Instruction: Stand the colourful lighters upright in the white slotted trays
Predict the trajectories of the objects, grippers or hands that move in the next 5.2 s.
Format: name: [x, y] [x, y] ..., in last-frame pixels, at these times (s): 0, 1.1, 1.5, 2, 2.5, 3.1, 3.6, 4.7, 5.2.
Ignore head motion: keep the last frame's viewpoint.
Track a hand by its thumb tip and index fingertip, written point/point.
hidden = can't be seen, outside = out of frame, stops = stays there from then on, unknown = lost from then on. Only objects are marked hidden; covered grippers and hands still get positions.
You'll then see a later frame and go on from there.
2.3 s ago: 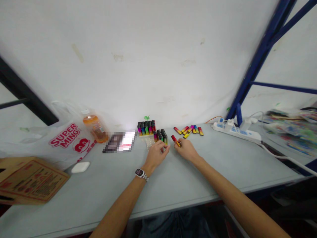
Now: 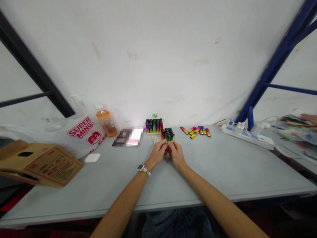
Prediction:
red and yellow lighter: [168, 147] [168, 146] [168, 146] [170, 149] [162, 135] [163, 135] [160, 134] stops
bunch of rainbow lighters: [198, 132] [198, 132] [198, 132] [198, 132] [198, 132] [198, 132] [198, 132] [188, 130] [183, 132]
left hand: [168, 144]/[167, 150] [169, 145]/[167, 150] [169, 144]/[167, 149] [170, 145]/[168, 143] [164, 134]/[163, 131] [166, 137]/[163, 136] [162, 136]/[160, 134] [191, 137]/[186, 129] [189, 142]/[183, 131]
right hand: [168, 142]/[169, 149] [170, 143]/[169, 149] [169, 143]/[169, 148] [172, 142]/[170, 141] [177, 137]/[176, 138] [175, 139]/[175, 143] [186, 141]/[186, 142] [189, 130]/[187, 128] [184, 132]/[183, 130]

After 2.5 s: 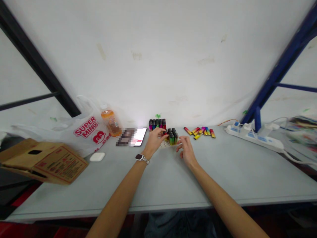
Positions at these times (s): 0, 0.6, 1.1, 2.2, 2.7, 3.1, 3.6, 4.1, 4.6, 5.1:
white slotted tray, partly filled with lighters: [167, 141] [167, 141] [167, 141] [167, 141] [167, 141] [167, 141] [162, 138] stops
bunch of rainbow lighters: [202, 132] [202, 132] [202, 132] [191, 131] [187, 133] [183, 137] [190, 135] stops
red and yellow lighter: hidden hidden hidden hidden hidden hidden hidden [177, 136] [178, 139] [172, 146]
left hand: [168, 135]/[167, 132] [169, 137]/[166, 136] [166, 136]/[164, 134] [195, 138]/[190, 130] [193, 143]/[187, 131] [174, 151]/[173, 148] [159, 145]/[158, 142] [160, 142]/[157, 138] [174, 142]/[173, 144] [173, 141]/[173, 140]
right hand: [181, 138]/[180, 139] [179, 139]/[179, 143] [190, 142]/[190, 143] [192, 131]/[191, 128] [188, 133]/[186, 130] [182, 139]/[178, 130] [168, 144]/[169, 134] [174, 138]/[175, 131] [176, 140]/[180, 139] [171, 141]/[169, 143]

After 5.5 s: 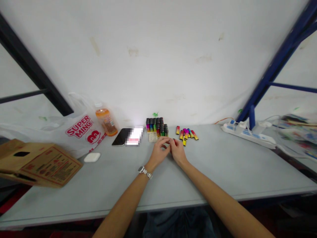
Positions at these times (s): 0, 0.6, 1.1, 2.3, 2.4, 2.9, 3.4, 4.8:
red and yellow lighter: [170, 144] [171, 144] [171, 144] [170, 144] [166, 141] [158, 134] stops
left hand: [172, 145]/[174, 141] [173, 146]/[169, 143] [172, 146]/[171, 145] [170, 144]/[169, 141] [165, 142]/[163, 139] [159, 133]/[158, 130] [160, 134]/[158, 131] [176, 150]/[175, 151]
right hand: [170, 139]/[168, 145] [171, 141]/[172, 146] [171, 140]/[171, 146] [171, 139]/[170, 141] [172, 138]/[171, 139] [171, 139]/[170, 141] [168, 141]/[169, 144] [185, 134]/[188, 139]

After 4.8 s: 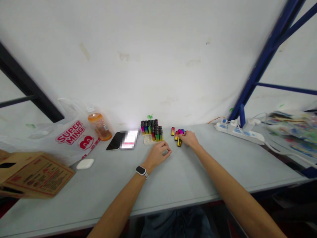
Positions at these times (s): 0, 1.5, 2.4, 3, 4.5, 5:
magenta gradient lighter: [184, 135] [168, 147] [168, 147] [168, 148] [155, 139] [153, 138]
left hand: [171, 151]/[170, 153] [163, 147]/[164, 151] [163, 147]/[164, 152] [164, 147]/[163, 152] [155, 140]/[154, 139] [154, 137]/[153, 136]
right hand: [179, 135]/[183, 140] [168, 139]/[167, 149] [169, 137]/[168, 150] [168, 139]/[168, 150] [161, 145]/[161, 142] [163, 146]/[162, 143]

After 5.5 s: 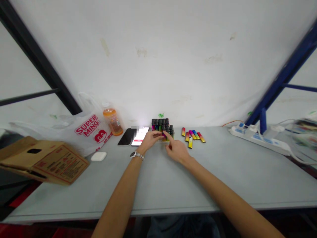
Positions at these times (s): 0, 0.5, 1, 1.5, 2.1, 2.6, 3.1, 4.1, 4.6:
yellow lighter: [190, 142] [190, 142] [190, 140] [188, 144] [174, 143] [176, 146] stops
left hand: [165, 137]/[165, 136] [165, 138]/[162, 137] [187, 144]/[184, 148] [185, 138]/[186, 142] [171, 148]/[171, 143] [176, 148]/[177, 141] stops
right hand: [167, 146]/[165, 133] [166, 145]/[166, 131] [189, 143]/[192, 145] [186, 147]/[188, 150] [173, 138]/[174, 149] [176, 141]/[175, 148] stops

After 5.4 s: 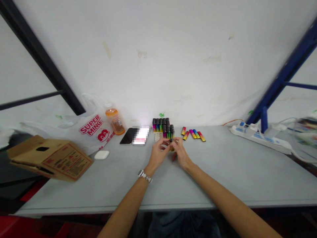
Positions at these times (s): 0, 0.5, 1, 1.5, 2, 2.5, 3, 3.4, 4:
yellow lighter: [172, 145] [156, 130] [160, 130] stops
red and yellow lighter: [186, 136] [186, 136] [186, 136] [186, 136] [186, 136] [185, 136] [176, 146] stops
left hand: [171, 145]/[170, 142] [157, 130]/[158, 126] [161, 128]/[163, 125] [160, 128]/[162, 126] [169, 133]/[171, 131] [181, 144]/[184, 143] [177, 142]/[176, 142] [176, 147]/[176, 144] [177, 148]/[178, 146]
right hand: [173, 143]/[173, 141] [174, 140]/[174, 137] [173, 140]/[171, 141] [172, 141]/[171, 143] [188, 138]/[188, 140] [183, 138]/[188, 138] [176, 146]/[176, 145] [173, 139]/[171, 147] [176, 142]/[175, 147]

